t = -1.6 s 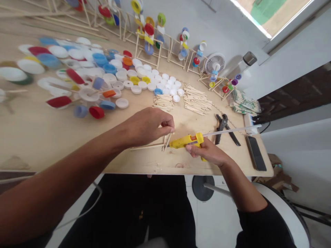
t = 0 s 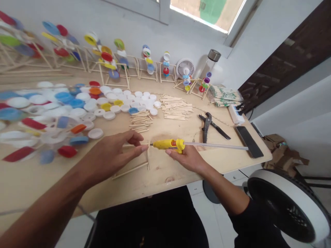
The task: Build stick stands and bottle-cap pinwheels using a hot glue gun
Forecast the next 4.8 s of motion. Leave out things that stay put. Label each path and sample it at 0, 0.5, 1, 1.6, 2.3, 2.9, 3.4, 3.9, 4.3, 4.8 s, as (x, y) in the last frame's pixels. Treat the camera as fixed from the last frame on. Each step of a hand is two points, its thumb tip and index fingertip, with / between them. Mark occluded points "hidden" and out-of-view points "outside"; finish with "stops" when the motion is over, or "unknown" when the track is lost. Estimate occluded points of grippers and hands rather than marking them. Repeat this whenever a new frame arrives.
yellow hot glue gun: (170, 145) (171, 145) (171, 145) (169, 146) (169, 145) (168, 147) (191, 144) (215, 133) (214, 130) (211, 133)
wooden stick stand frame: (135, 158) (130, 163) stops
right hand: (165, 152)/(165, 150) (166, 152)/(167, 150) (166, 151)/(166, 149) (164, 152)/(163, 148) (164, 151)/(165, 148) (164, 154)/(166, 154) (184, 150)/(188, 153) (216, 137)/(215, 134) (217, 135)/(215, 133) (213, 143)/(211, 135)

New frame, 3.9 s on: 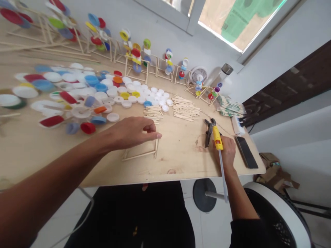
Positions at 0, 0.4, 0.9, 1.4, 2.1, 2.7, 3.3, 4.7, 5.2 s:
left hand: (161, 136)/(151, 136) (161, 135)/(151, 137) (161, 135)/(152, 137) (159, 135)/(152, 137) (132, 135)/(130, 131) (129, 151)/(127, 150) (128, 150)/(127, 151) (124, 135)/(128, 134) (124, 135)/(126, 137)
right hand: (218, 141)/(217, 139) (218, 140)/(216, 138) (215, 146)/(214, 139) (158, 147)/(158, 145) (158, 146)/(158, 149) (157, 147)/(157, 149) (156, 147)/(157, 148) (162, 169)/(161, 161) (157, 174)/(156, 167)

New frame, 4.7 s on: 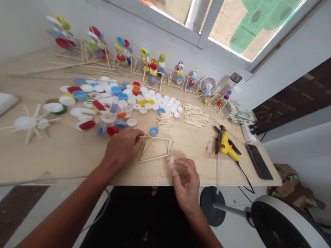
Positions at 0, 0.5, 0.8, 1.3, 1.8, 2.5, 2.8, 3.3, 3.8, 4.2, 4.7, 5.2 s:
left hand: (141, 138)/(144, 138) (141, 139)/(142, 140) (142, 138)/(143, 138) (143, 138)/(144, 141) (142, 141)/(143, 143) (140, 161)/(143, 158) (141, 160)/(146, 160) (142, 159)/(145, 163) (144, 173)/(145, 172) (151, 172)/(155, 168) (151, 171)/(149, 172) (149, 175)/(149, 176)
right hand: (175, 172)/(174, 164) (172, 177)/(170, 169) (172, 176)/(170, 170) (172, 177)/(170, 171) (170, 178)/(168, 174) (159, 172)/(154, 172) (157, 167)/(154, 170) (157, 168)/(155, 172) (164, 173)/(162, 178) (225, 159)/(221, 155) (227, 153)/(227, 146) (226, 154)/(227, 145)

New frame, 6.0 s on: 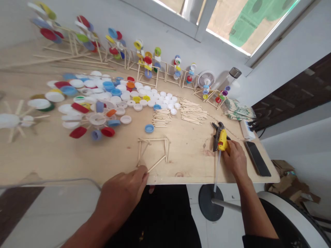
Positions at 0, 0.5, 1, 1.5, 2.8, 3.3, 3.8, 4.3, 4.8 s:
yellow hot glue gun: (222, 140) (233, 139) (205, 162) (174, 175) (156, 178) (156, 180) (207, 170) (223, 148) (222, 144)
left hand: (143, 173)/(141, 180) (142, 173)/(141, 179) (138, 157)/(138, 158) (141, 155)/(137, 155) (138, 157)/(131, 160) (137, 158)/(131, 161) stops
right hand: (225, 150)/(225, 142) (231, 146)/(233, 141) (195, 170)/(195, 164) (168, 188)/(169, 185) (158, 186)/(154, 180) (159, 188)/(154, 182) (204, 176)/(201, 170) (226, 153)/(224, 147) (225, 152)/(222, 140)

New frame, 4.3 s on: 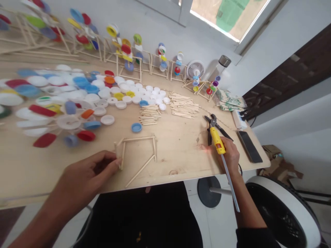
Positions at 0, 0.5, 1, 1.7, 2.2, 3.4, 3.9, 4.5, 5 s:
wooden stick stand frame: (138, 154) (137, 153) (136, 153) (137, 153) (137, 152) (139, 154) (140, 154) (145, 154) (148, 153)
left hand: (121, 162)/(117, 164) (120, 161)/(116, 166) (119, 161)/(117, 164) (120, 161)/(117, 164) (120, 162)/(117, 165) (117, 149)/(123, 139) (121, 144)/(128, 144) (125, 153)/(130, 152) (130, 160)/(133, 158)
right hand: (220, 145)/(218, 139) (219, 144)/(216, 132) (183, 171)/(174, 167) (146, 171)/(141, 175) (144, 174)/(139, 175) (160, 159)/(158, 159) (158, 156)/(158, 160) (165, 150)/(164, 153) (168, 145)/(166, 146)

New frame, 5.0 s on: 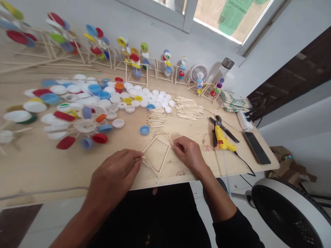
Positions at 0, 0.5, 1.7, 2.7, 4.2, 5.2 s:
yellow hot glue gun: (222, 139) (222, 139) (227, 145) (185, 169) (182, 169) (181, 169)
wooden stick stand frame: (156, 154) (157, 153) (156, 160) (154, 159) stops
left hand: (141, 160)/(142, 159) (140, 147)/(141, 143) (157, 140)/(158, 140) (153, 142)/(156, 142) stops
right hand: (175, 146)/(173, 147) (222, 144)/(219, 141) (219, 150)/(219, 148) (184, 173)/(185, 175) stops

